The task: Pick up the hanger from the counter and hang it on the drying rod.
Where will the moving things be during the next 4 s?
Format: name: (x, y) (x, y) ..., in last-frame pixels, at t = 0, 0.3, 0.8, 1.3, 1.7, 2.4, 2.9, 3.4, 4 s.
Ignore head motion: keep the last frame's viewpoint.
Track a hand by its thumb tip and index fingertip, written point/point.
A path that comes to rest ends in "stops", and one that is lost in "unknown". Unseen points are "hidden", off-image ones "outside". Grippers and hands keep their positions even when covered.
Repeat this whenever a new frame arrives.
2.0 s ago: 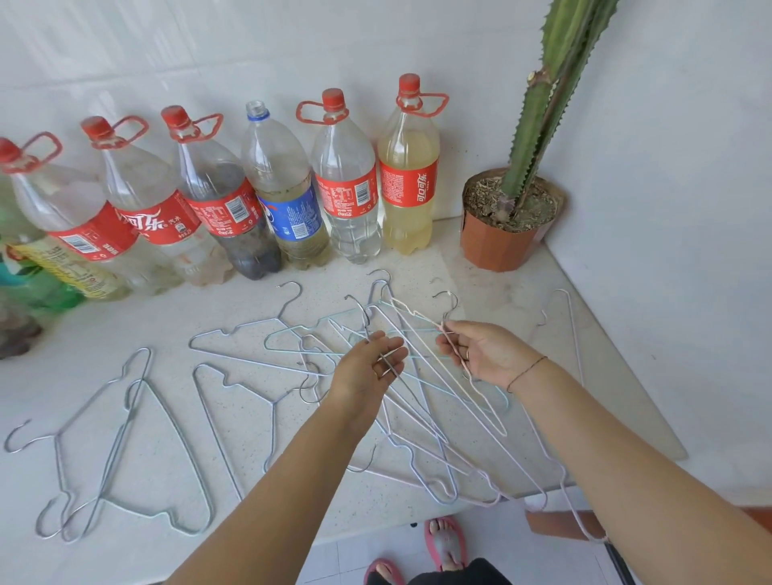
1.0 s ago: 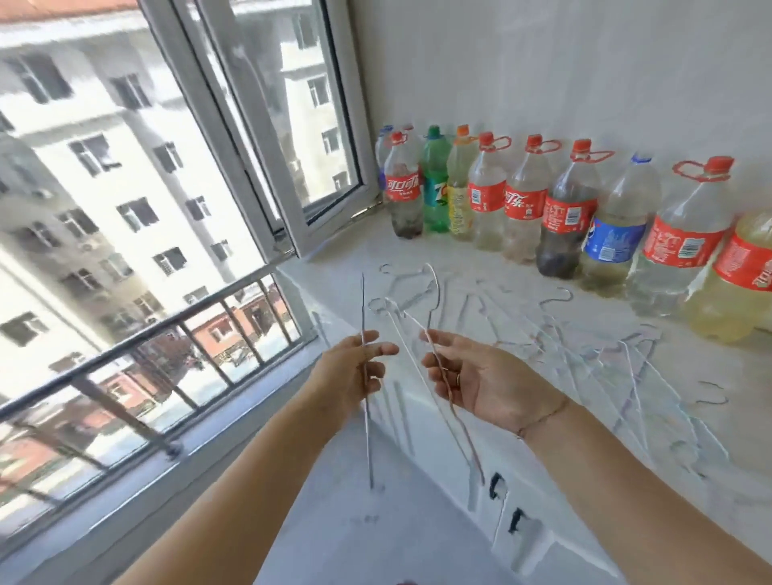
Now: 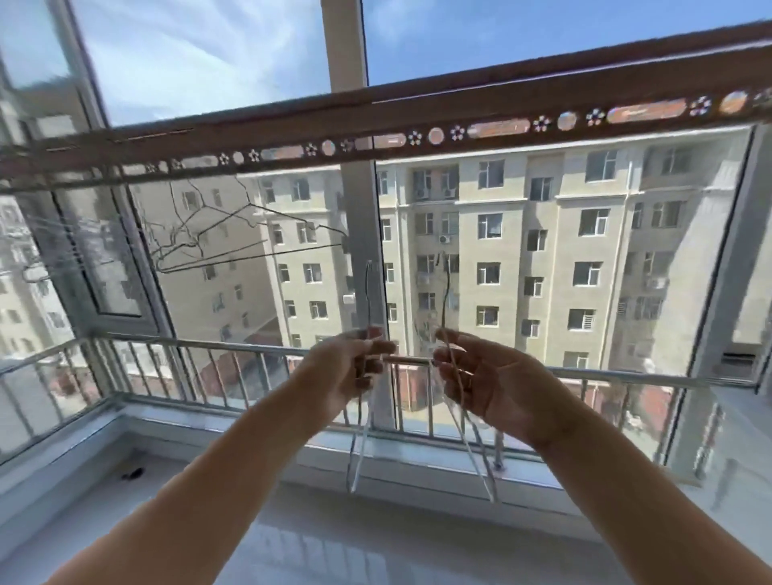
light blue wire hanger: (363, 398) (296, 336) (287, 259) (289, 237) (295, 240) (305, 236) hidden hidden hidden
pale pink wire hanger: (464, 410) (371, 343) (360, 253) (353, 240) (354, 245) (356, 239) hidden hidden hidden
left hand: (374, 346)/(390, 335) (302, 292)/(318, 283) (287, 223)/(299, 217) (286, 204)/(295, 199) (292, 213)/(301, 210) (313, 295)/(319, 296) (428, 386)/(440, 382) (669, 519)/(686, 511) outside
right hand: (453, 344)/(430, 333) (352, 292)/(344, 274) (338, 224)/(337, 213) (333, 208)/(332, 199) (336, 218)/(335, 208) (376, 284)/(374, 279) (485, 382)/(510, 375) outside outside

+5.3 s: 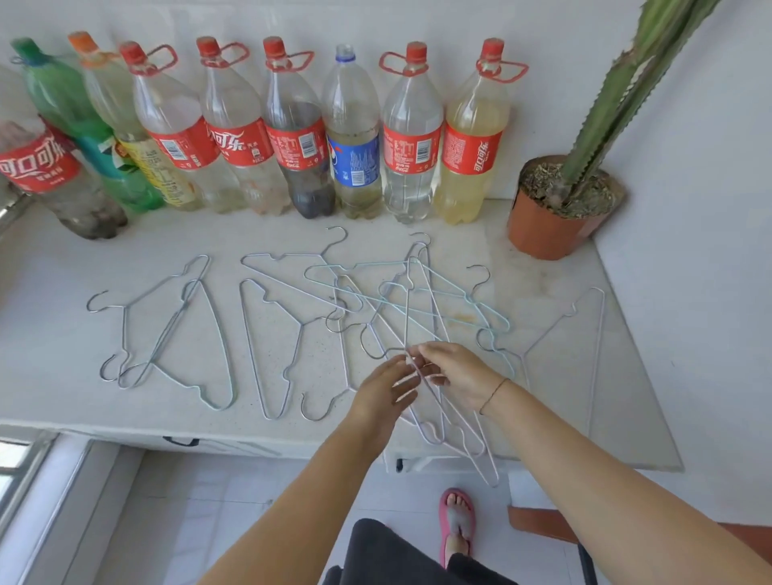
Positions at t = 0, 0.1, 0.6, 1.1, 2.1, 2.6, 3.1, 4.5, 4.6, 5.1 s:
pale pink wire hanger: (444, 380) (445, 373) (399, 346) (366, 338) (288, 375) (132, 576) hidden hidden hidden hidden
mint green wire hanger: (404, 296) (404, 296) (404, 296) (408, 292) (372, 323) (306, 402) outside hidden hidden hidden
left hand: (407, 363)/(416, 359) (408, 345)/(415, 339) (386, 290)/(393, 289) (352, 284)/(360, 280) (268, 311)/(276, 302) (46, 488)/(42, 456) unknown
right hand: (420, 348)/(406, 356) (425, 332)/(411, 342) (435, 264)/(432, 280) (440, 260)/(437, 270) (343, 283)/(327, 281) (245, 366)/(218, 363) unknown

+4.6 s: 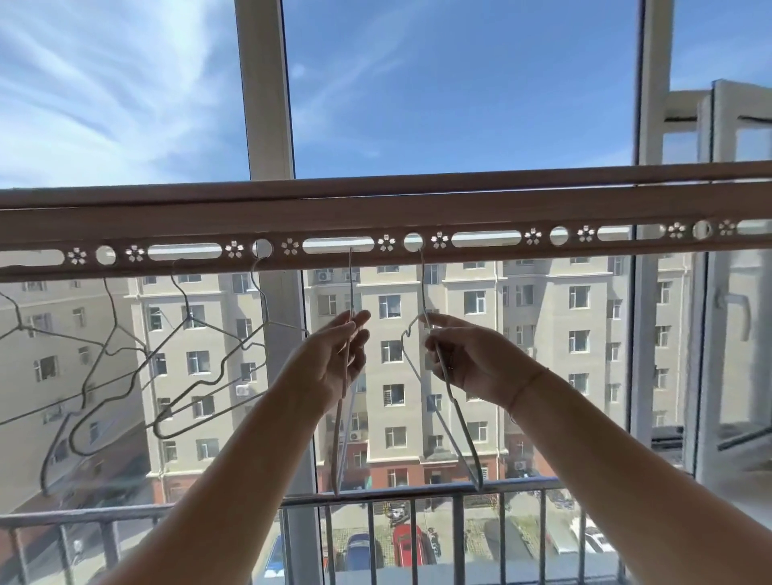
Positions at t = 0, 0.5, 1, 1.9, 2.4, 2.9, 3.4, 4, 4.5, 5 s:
pale pink wire hanger: (344, 398) (347, 381) stops
mint green wire hanger: (442, 386) (425, 370) stops
left hand: (360, 329)/(364, 315) (344, 374)/(350, 367) (522, 571)/(526, 561) outside outside outside outside outside outside outside
right hand: (427, 337)/(413, 316) (451, 359)/(440, 350) (661, 551)/(647, 536) outside unknown

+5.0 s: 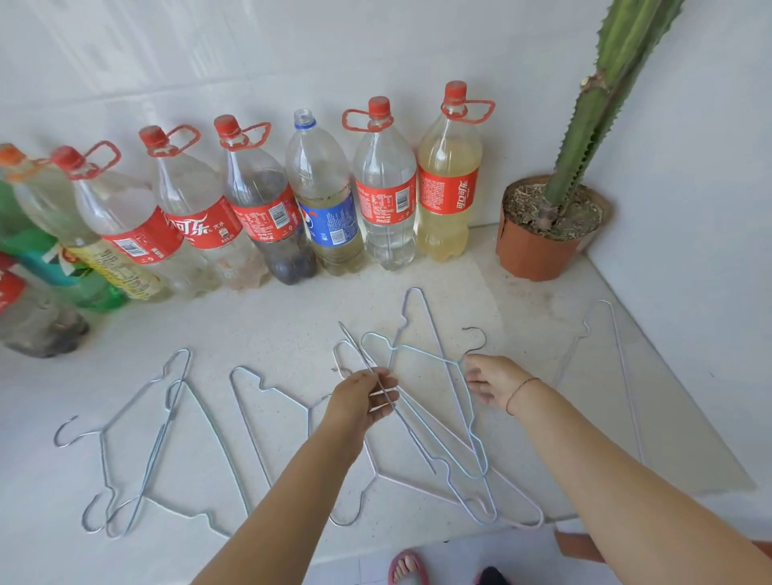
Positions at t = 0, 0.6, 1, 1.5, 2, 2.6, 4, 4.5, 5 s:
light blue wire hanger: (388, 404) (376, 439) outside hidden hidden hidden hidden hidden hidden
mint green wire hanger: (432, 392) (397, 408) (296, 528) hidden hidden hidden hidden hidden hidden
left hand: (371, 376)/(389, 375) (345, 421)/(354, 402) outside unknown
right hand: (464, 366)/(467, 371) (418, 369)/(407, 372) (292, 471)/(266, 479) unknown

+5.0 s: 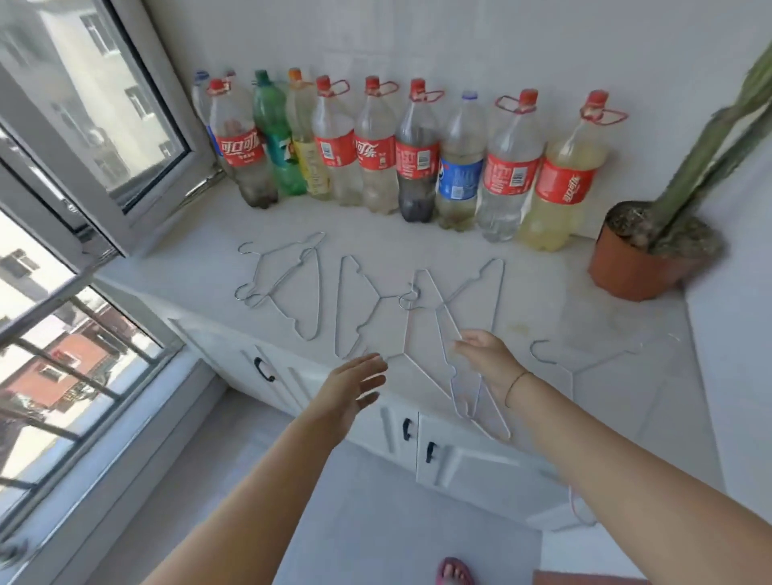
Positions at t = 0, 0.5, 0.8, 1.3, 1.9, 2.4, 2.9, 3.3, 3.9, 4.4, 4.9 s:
pale pink wire hanger: (440, 356) (440, 356) (440, 345) (451, 335) (429, 325) (207, 352) outside hidden hidden hidden hidden
lavender blue wire hanger: (473, 326) (473, 326) (458, 333) (459, 323) (446, 298) (314, 291) outside hidden outside outside outside
left hand: (379, 362)/(383, 358) (401, 355)/(405, 363) (410, 348)/(414, 355) (424, 323)/(430, 325) (409, 274)/(418, 273) (200, 277)/(189, 243) unknown
right hand: (447, 343)/(458, 335) (436, 330)/(439, 330) (435, 327)/(435, 331) (438, 310)/(429, 315) (441, 262)/(434, 250) (267, 228)/(236, 218) unknown

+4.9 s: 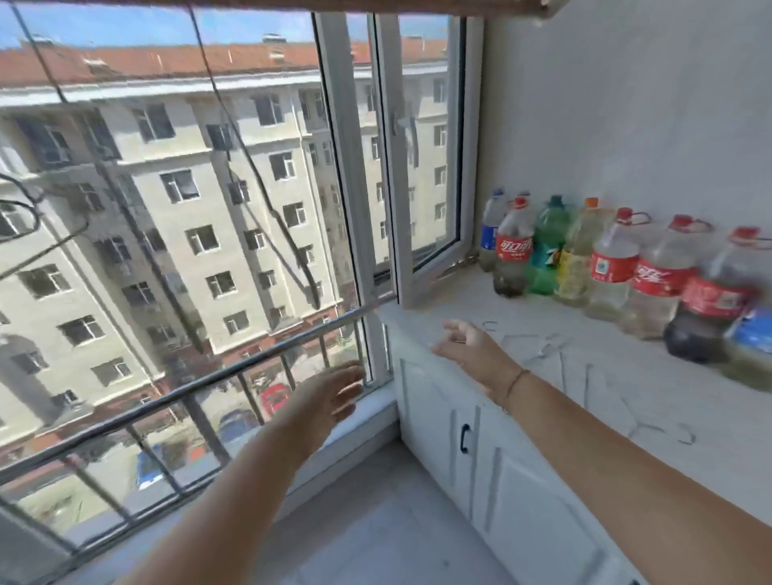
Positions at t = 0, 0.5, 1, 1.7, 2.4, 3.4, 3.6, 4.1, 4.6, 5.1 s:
light blue wire hanger: (521, 348) (521, 348) (521, 348) (517, 348) (539, 342) (568, 389) (569, 391) (574, 376) (576, 338) (552, 262)
light blue wire hanger: (603, 412) (603, 412) (603, 412) (597, 411) (596, 411) (576, 404) (578, 404) (591, 406) (614, 363) (596, 264)
left hand: (356, 371)/(363, 363) (505, 388)/(509, 385) (503, 364)/(503, 364) (500, 339)/(498, 344) (532, 333)/(537, 334) (592, 387)/(597, 402) (596, 385)/(595, 405) (593, 376)/(600, 375) (578, 329)/(582, 314) (542, 228)/(551, 206)
right hand: (428, 341)/(439, 323) (609, 408)/(618, 404) (635, 415)/(645, 411) (635, 416)/(640, 407) (631, 412)/(626, 408) (630, 405)/(618, 405) (629, 403)/(617, 402) (606, 381)/(602, 377) (611, 331)/(600, 320) (584, 213)/(553, 200)

